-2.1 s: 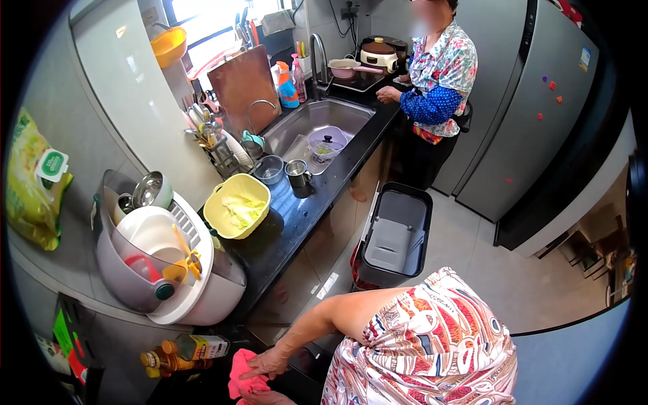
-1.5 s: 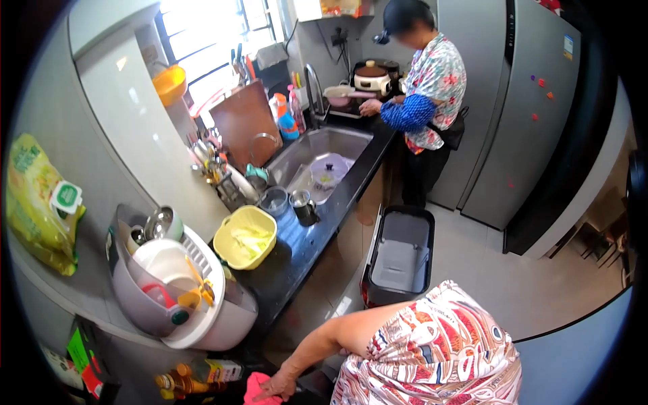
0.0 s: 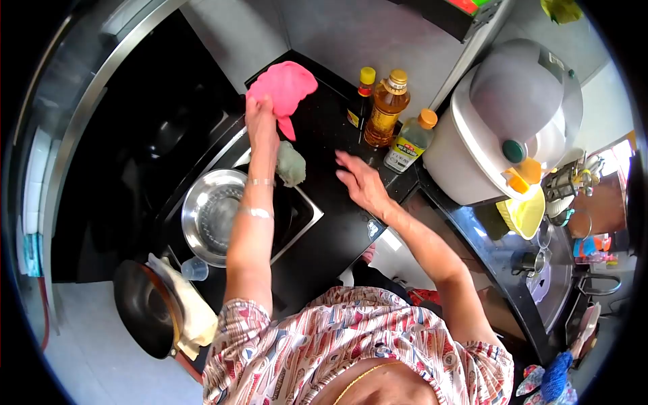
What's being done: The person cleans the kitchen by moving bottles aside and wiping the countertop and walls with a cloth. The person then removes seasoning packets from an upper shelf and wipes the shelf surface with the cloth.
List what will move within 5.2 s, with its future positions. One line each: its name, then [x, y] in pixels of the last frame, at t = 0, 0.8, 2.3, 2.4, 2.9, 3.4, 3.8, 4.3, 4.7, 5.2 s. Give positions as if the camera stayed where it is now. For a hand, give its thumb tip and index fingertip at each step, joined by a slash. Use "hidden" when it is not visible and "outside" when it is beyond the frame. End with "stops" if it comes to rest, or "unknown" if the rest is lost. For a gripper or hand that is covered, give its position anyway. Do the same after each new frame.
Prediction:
pink cloth: [282, 89] [277, 85] [286, 68] [286, 68] [289, 71] [327, 90] [291, 78] [284, 80] [279, 82] [305, 88]
left hand: [258, 92]/[261, 84] [295, 87]/[270, 80] [300, 62]/[287, 54] [299, 63]/[288, 55] [303, 69]/[294, 52] [330, 101]/[337, 84] [295, 86]/[295, 70] [284, 90]/[282, 76] [282, 92]/[275, 80] [306, 96]/[309, 81]
right hand: [341, 174]/[338, 152] [354, 197]/[351, 179] stops

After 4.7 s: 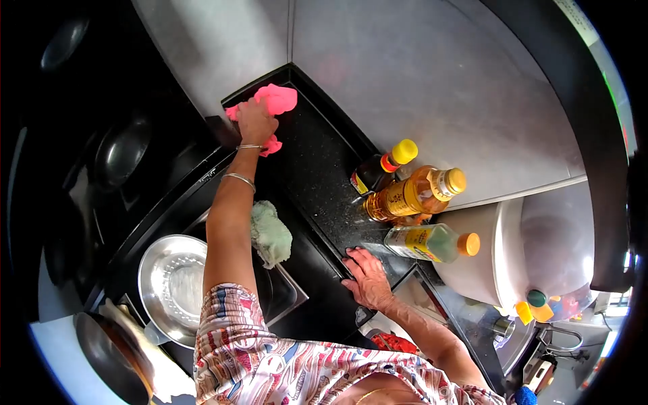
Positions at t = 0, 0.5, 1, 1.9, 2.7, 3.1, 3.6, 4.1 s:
pink cloth: [267, 105] [300, 121] [328, 200] [259, 121] [336, 188] [353, 241] [352, 251] [351, 249]
dark sauce bottle with yellow cap: [382, 168] [382, 168] [382, 168] [382, 168] [382, 168] [382, 168] [382, 168] [368, 161]
left hand: [268, 120]/[262, 100] [300, 132]/[307, 112] [317, 214]/[331, 197] [255, 124]/[252, 121] [341, 209]/[335, 201] [363, 269]/[352, 255] [371, 174]/[360, 129] [384, 164]/[371, 141]
right hand: [344, 283]/[345, 261] [346, 283]/[346, 261] [345, 282]/[347, 261] [346, 283]/[347, 261] [346, 282]/[347, 262] [375, 275]/[374, 271] [349, 279]/[356, 254] [348, 276]/[356, 249]

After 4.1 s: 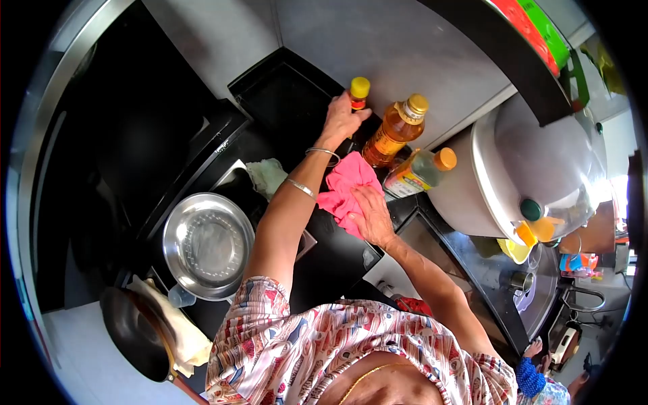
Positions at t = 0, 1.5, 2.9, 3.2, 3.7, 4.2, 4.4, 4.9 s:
pink cloth: [349, 190] [351, 190] [348, 188] [348, 188] [348, 189] [351, 203] [346, 185] [342, 186]
dark sauce bottle with yellow cap: [353, 111] [278, 55] stops
golden cooking oil bottle: [395, 132] [395, 132] [246, 62] [246, 65] [251, 57] [255, 63] stops
clear bottle with orange cap: [417, 174] [417, 174] [417, 174] [417, 174] [417, 174] [417, 174] [422, 170] [403, 158]
left hand: [367, 111]/[354, 95] [395, 141]/[387, 84] [255, 48]/[220, 44] [260, 66]/[222, 56] [267, 84]/[248, 83] [400, 190]/[393, 136] [424, 197]/[407, 146] [408, 176]/[397, 140]

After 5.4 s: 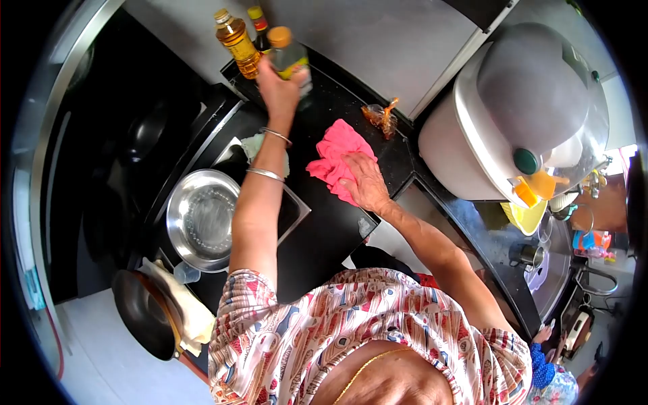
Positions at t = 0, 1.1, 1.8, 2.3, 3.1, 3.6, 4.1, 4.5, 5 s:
pink cloth: [339, 159] [357, 165] [348, 159] [353, 207] [390, 198] [417, 191] [362, 155] [360, 187] [366, 183]
clear bottle with orange cap: [291, 66] hidden hidden hidden hidden hidden [233, 64] stops
left hand: [306, 71]/[280, 55] [296, 78]/[277, 66] [342, 147]/[335, 124] [396, 211]/[394, 193] [419, 252]/[419, 243] [410, 254]/[407, 249] [381, 176]/[381, 167] [353, 199]/[354, 176] [360, 166]/[355, 144]
right hand: [342, 182]/[346, 156] [343, 191]/[348, 168] [336, 183]/[340, 169] unknown

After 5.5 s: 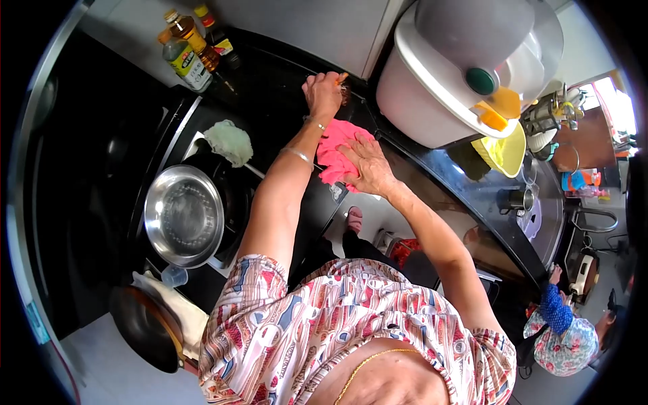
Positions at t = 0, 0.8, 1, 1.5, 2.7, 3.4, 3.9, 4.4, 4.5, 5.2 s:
pink cloth: [342, 152] [280, 82] [332, 108] [374, 177] outside [323, 43] [364, 113] [428, 207] [445, 223] [458, 232]
small glass cup with orange brush: [340, 91] [293, 157] [297, 117] [333, 89] [324, 91] [324, 91] hidden hidden hidden hidden
left hand: [337, 87]/[336, 77] [286, 158]/[281, 149] [295, 115]/[290, 105] [332, 92]/[329, 74] outside [354, 36]/[350, 21] [405, 119]/[408, 100] [453, 200]/[457, 180] [462, 217]/[466, 196] [467, 215]/[471, 209]
right hand: [348, 172]/[341, 147] [274, 94]/[267, 73] [323, 125]/[318, 97] [379, 162]/[374, 148] [333, 165]/[331, 142] [328, 168]/[332, 147] [357, 245]/[357, 238] [464, 307]/[465, 299] [458, 313]/[459, 306] [471, 327]/[470, 321]

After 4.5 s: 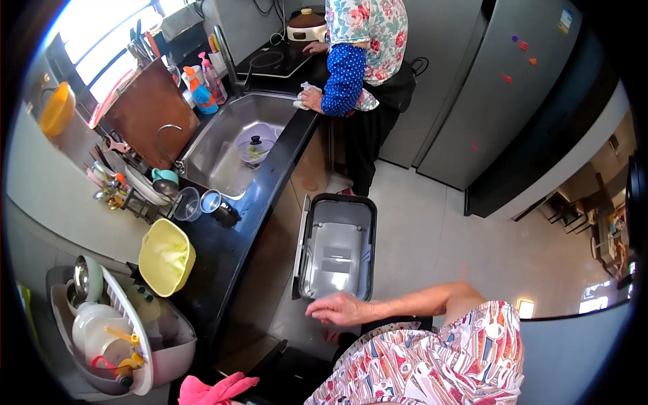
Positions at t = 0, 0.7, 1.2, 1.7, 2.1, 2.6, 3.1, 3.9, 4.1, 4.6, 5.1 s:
pink cloth: [213, 390] [245, 316] [236, 275] [231, 279] [229, 280] [228, 294] [232, 286] [230, 294] [231, 300] [228, 290] [224, 252]
left hand: [202, 381]/[193, 368] [220, 326]/[219, 311] [223, 271]/[226, 267] [219, 272]/[221, 268] [220, 268]/[223, 277] [222, 285]/[225, 294] [222, 279]/[226, 286] [223, 289]/[225, 298] [225, 293]/[226, 301] [225, 280]/[224, 288] [229, 242]/[225, 252]
right hand: [316, 316]/[309, 314] [349, 262]/[343, 263] [355, 258]/[349, 260] [359, 256]/[348, 251] [301, 135]/[297, 114] [260, 129]/[261, 114] [259, 136]/[256, 125] [251, 64]/[253, 63] [259, 53]/[264, 48] [307, 59]/[304, 54] [308, 63]/[301, 59]

